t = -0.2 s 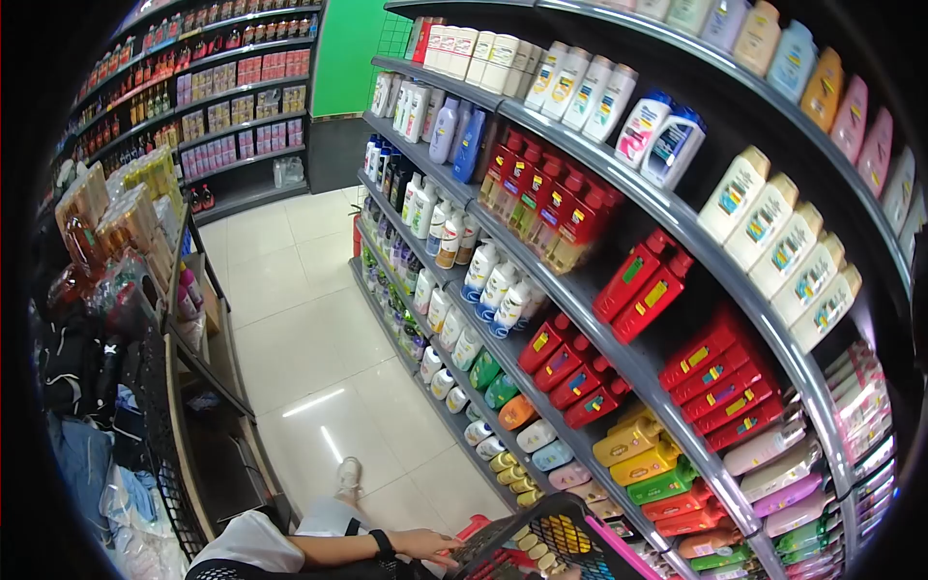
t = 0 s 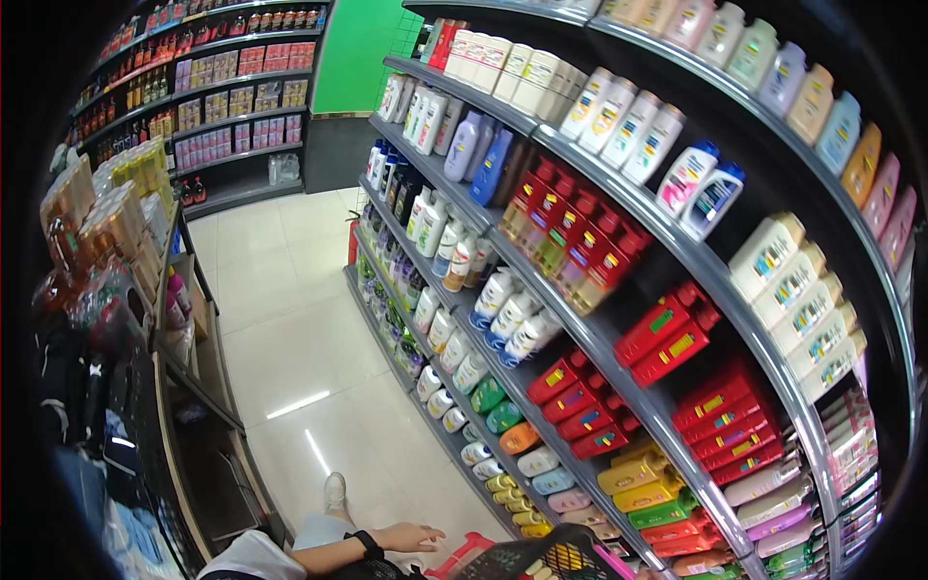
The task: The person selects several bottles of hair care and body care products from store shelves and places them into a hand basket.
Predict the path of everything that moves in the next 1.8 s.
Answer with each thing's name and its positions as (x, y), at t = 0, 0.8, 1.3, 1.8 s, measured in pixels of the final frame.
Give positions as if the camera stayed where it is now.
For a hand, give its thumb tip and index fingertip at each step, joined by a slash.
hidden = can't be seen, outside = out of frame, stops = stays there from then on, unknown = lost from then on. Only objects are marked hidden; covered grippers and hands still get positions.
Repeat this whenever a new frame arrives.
lavender shampoo bottle: (461, 149) (461, 149) (461, 149) (484, 163)
left hand: (437, 548)/(444, 534) (299, 321)/(301, 318) (419, 152)/(425, 146) (475, 127)/(485, 141)
right hand: (624, 558)/(639, 557) (404, 286)/(416, 280) (451, 150)/(470, 146) (498, 149)/(494, 156)

